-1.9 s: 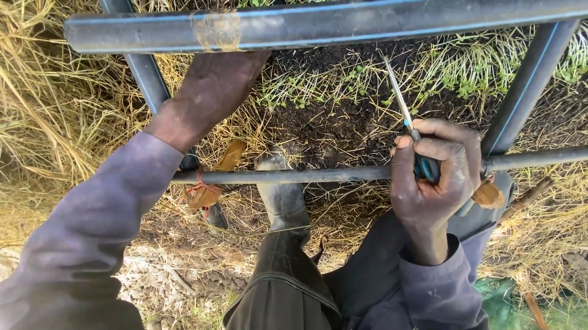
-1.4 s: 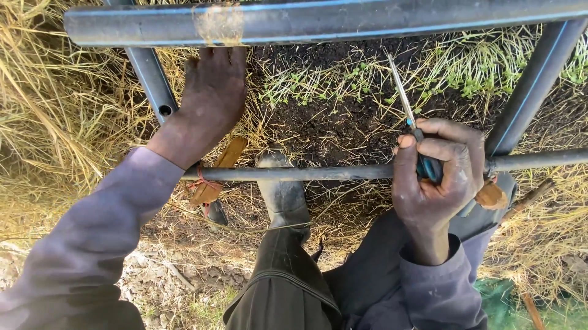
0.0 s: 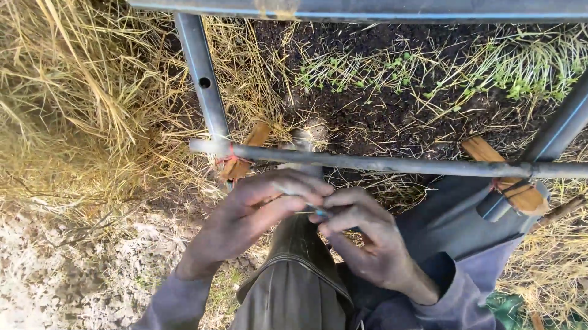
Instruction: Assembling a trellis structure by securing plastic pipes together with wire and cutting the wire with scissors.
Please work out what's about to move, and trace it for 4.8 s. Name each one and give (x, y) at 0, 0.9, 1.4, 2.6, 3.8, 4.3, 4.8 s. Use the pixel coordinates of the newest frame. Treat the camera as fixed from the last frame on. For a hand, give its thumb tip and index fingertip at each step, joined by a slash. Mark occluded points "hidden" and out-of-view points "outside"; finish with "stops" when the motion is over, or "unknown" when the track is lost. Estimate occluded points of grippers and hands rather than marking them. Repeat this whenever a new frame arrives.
teal-handled scissors: (317, 211) (199, 214) (231, 220) (299, 206) (161, 20) outside (128, 25)
thin brown stick: hidden hidden hidden (383, 202) (322, 95) (304, 80) (314, 110)
left hand: (303, 205)/(321, 202) (164, 198)/(185, 195) (251, 211)/(256, 207) (329, 213)/(344, 196) outside outside outside
right hand: (326, 232)/(324, 233) (313, 173)/(298, 159) (296, 158)/(298, 154) (416, 223)/(398, 216) (312, 71)/(300, 72) (299, 67)/(289, 51) (298, 95)/(294, 95)

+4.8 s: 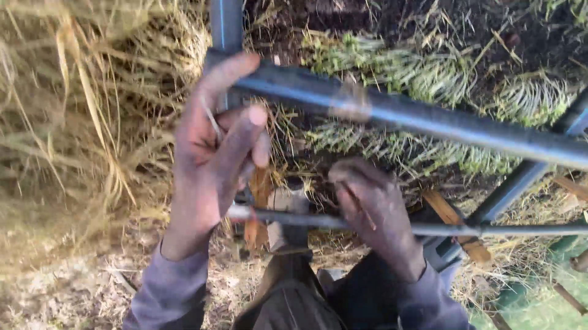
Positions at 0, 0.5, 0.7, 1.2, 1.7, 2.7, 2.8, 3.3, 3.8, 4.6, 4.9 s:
teal-handled scissors: (219, 133) outside (362, 294) (327, 294) (290, 294) stops
thin brown stick: (354, 197) (390, 227) (427, 260) (365, 266) (371, 252) (357, 218) (353, 211) (346, 240) (364, 221) (358, 213) (367, 225)
left hand: (259, 118)/(255, 71) (352, 322)/(350, 310) (356, 278)/(355, 266) (311, 237)/(322, 220) (307, 150)/(299, 132) (315, 220)/(315, 197) (309, 192)/(291, 166) (302, 166)/(302, 149) (301, 170)/(301, 165) (308, 162)/(309, 163) (309, 163)/(306, 163)
right hand: (338, 181)/(333, 179) (394, 244)/(383, 223) (429, 281)/(415, 261) (361, 271)/(350, 249) (365, 255)/(353, 238) (353, 229)/(341, 222) (351, 220)/(342, 208) (344, 250)/(331, 242) (370, 231)/(361, 224) (365, 230)/(355, 208) (362, 228)/(354, 226)

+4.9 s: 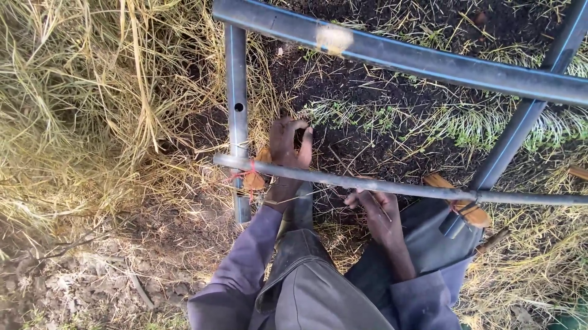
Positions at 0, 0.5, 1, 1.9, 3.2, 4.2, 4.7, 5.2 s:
thin brown stick: (365, 186) (351, 220) (376, 191) (368, 166) (381, 169) (375, 194) (362, 185) (362, 172)
left hand: (308, 127)/(305, 127) (342, 163)/(341, 155) (349, 145)/(341, 146) (343, 179)/(347, 167) (352, 126)/(349, 115) (327, 170)/(319, 164) (329, 165)/(324, 155) (328, 139)/(320, 133)
right hand: (360, 188)/(352, 189) (348, 223)/(334, 221) (369, 193)/(366, 190) (366, 177)/(365, 169) (373, 174)/(377, 171) (360, 201)/(366, 193) (346, 184)/(346, 179) (348, 183)/(351, 173)

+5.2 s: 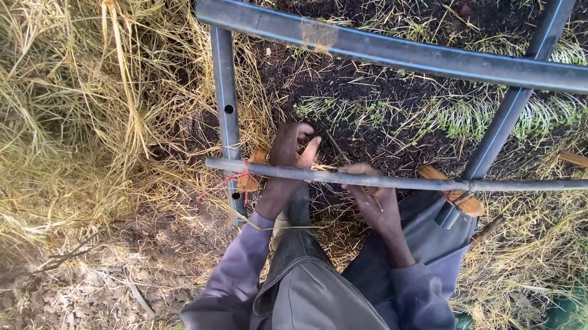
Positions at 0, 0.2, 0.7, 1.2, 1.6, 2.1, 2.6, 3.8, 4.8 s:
thin brown stick: (354, 169) (342, 160) (326, 144) (321, 143) (324, 141) (330, 147) (328, 149) (300, 144) (303, 147)
left hand: (318, 138)/(310, 132) (316, 125)/(310, 118) (299, 121)/(299, 99) (285, 111)/(282, 89) (294, 105)/(304, 88) (294, 102)/(293, 99) (285, 105)/(278, 97) (264, 115)/(260, 99) (267, 112)/(265, 99)
right hand: (340, 180)/(343, 170) (338, 175)/(338, 162) (323, 159)/(322, 145) (313, 155)/(319, 138) (318, 160)/(319, 142) (324, 168)/(326, 148) (325, 167)/(324, 151) (295, 143)/(288, 134) (298, 148)/(295, 142)

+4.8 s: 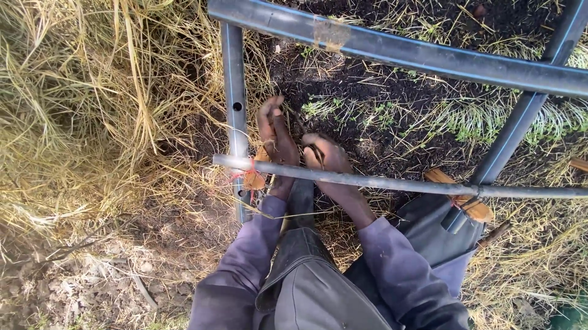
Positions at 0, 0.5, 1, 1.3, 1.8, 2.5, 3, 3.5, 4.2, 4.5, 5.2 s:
thin brown stick: (310, 146) (365, 182) (409, 183) (421, 184) (407, 190) (416, 228) (417, 214) (425, 208) (408, 220) (409, 233) (418, 215)
left hand: (275, 110)/(273, 97) (320, 143)/(317, 133) (326, 185)/(320, 183) (341, 182)/(337, 183) (373, 168)/(375, 163) (378, 189)/(366, 187) (376, 191)/(355, 198) (337, 191)/(340, 182) (329, 182)/(314, 194) (335, 179)/(322, 199) (325, 182)/(325, 179)
right hand: (306, 147)/(302, 140) (344, 185)/(349, 178) (394, 182)/(394, 178) (409, 183)/(415, 176) (395, 191)/(396, 182) (402, 219)/(399, 213) (404, 214)/(402, 204) (410, 200)/(409, 198) (395, 214)/(391, 203) (392, 220)/(389, 211) (402, 207)/(405, 194)

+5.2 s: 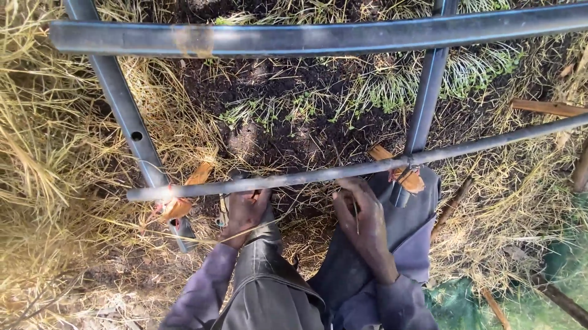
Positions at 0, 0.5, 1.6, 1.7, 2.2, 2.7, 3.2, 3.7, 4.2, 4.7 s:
thin brown stick: (353, 200) (348, 189) (384, 110) (386, 112) (382, 110) (382, 122) (393, 119) (403, 107) (391, 111) (387, 137)
left hand: (270, 186)/(269, 183) (269, 184)/(250, 181) (273, 186)/(278, 187) (271, 188)/(277, 184) (270, 182)/(272, 179) (269, 184)/(273, 179) (270, 186)/(270, 189) (269, 186)/(273, 181) stops
right hand: (335, 196)/(338, 182) (336, 193)/(333, 188) (377, 114)/(355, 103) (378, 115)/(356, 104) (376, 112)/(356, 112) (376, 122)/(357, 123) (386, 118)/(367, 120) (391, 103)/(374, 97) (382, 108)/(364, 106) (377, 136)/(366, 141)

